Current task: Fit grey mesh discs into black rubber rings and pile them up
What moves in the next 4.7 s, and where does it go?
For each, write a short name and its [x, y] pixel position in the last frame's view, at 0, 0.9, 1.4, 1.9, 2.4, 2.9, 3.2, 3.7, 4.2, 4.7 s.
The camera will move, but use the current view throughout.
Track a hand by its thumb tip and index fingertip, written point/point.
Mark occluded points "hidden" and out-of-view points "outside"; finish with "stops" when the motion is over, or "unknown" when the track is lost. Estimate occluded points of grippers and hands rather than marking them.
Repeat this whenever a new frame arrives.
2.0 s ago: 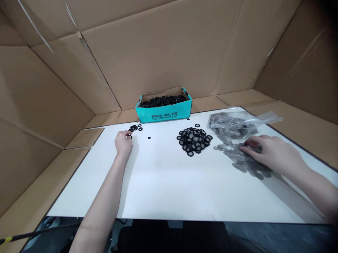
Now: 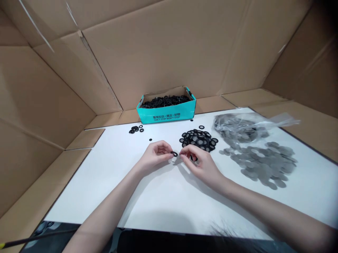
black rubber ring: [174, 154] [179, 159] stops
left hand: [176, 157]/[171, 153] [181, 158]/[179, 149] [177, 157]/[182, 149] [177, 158]/[184, 155] [177, 160]/[184, 159] [176, 157]/[181, 155] [177, 158]/[181, 156] [177, 159]/[181, 159] stops
right hand: [182, 155]/[181, 159] [182, 157]/[184, 163] [183, 160]/[183, 162] [185, 160]/[187, 163] [185, 161]/[187, 164] [184, 158]/[184, 161] [183, 158]/[182, 160] [183, 159]/[187, 163] stops

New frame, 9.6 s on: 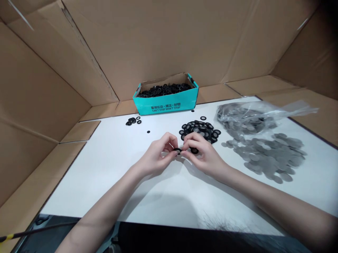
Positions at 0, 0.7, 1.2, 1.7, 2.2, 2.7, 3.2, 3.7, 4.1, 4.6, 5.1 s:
left hand: [178, 152]/[176, 149] [177, 153]/[177, 149] [178, 150]/[174, 149] [177, 150]/[174, 150] [177, 152]/[177, 150] [179, 153]/[178, 151] [177, 154]/[175, 153] [174, 151]/[175, 150] [172, 152]/[178, 150] [179, 149]/[175, 144] [180, 150]/[173, 143]

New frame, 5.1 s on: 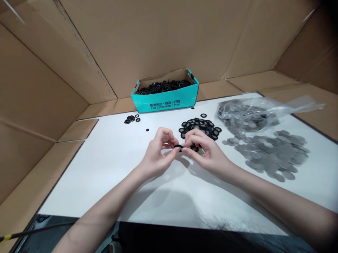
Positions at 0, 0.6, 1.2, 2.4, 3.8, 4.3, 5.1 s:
left hand: [180, 148]/[172, 141] [178, 148]/[174, 141] [177, 150]/[177, 141] [183, 149]/[173, 139] [178, 151]/[178, 145] [187, 158]/[185, 144] [180, 153]/[188, 147]
right hand: [183, 147]/[187, 152] [184, 145]/[184, 147] [181, 146]/[186, 152] [182, 145]/[186, 148] [184, 148]/[184, 154] [180, 147]/[184, 153] [181, 151]/[175, 150]

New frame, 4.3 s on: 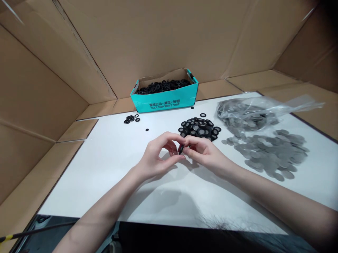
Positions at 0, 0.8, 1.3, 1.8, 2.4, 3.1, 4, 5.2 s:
left hand: [186, 158]/[184, 144] [180, 153]/[187, 146] [175, 152]/[183, 142] [179, 149]/[178, 141] [176, 150]/[180, 144] [186, 159]/[184, 140] [183, 154]/[187, 143] [186, 160]/[184, 146]
right hand: [179, 147]/[183, 153] [180, 151]/[175, 150] [180, 154]/[172, 146] [180, 149]/[178, 149] [183, 148]/[182, 155] [181, 149]/[183, 155] [179, 157]/[179, 154] [179, 151]/[183, 154]

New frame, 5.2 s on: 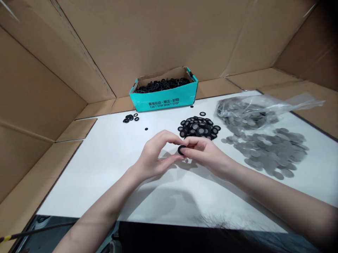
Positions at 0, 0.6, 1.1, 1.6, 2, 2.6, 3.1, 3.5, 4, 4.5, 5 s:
left hand: [185, 159]/[183, 145] [185, 156]/[185, 145] [179, 150]/[186, 145] [183, 153]/[186, 145] [177, 150]/[188, 145] [180, 150]/[186, 146] [185, 156]/[186, 143] [182, 154]/[184, 143] [183, 153]/[188, 145] [177, 148]/[183, 142] [175, 149]/[184, 147]
right hand: [178, 150]/[182, 153] [177, 149]/[181, 151] [177, 149]/[181, 152] [176, 151]/[177, 153] [177, 151]/[178, 152] [175, 150]/[179, 153] [175, 150]/[177, 150] [180, 146]/[175, 151] [180, 149]/[180, 152] [178, 151]/[179, 152] [176, 157]/[179, 156]

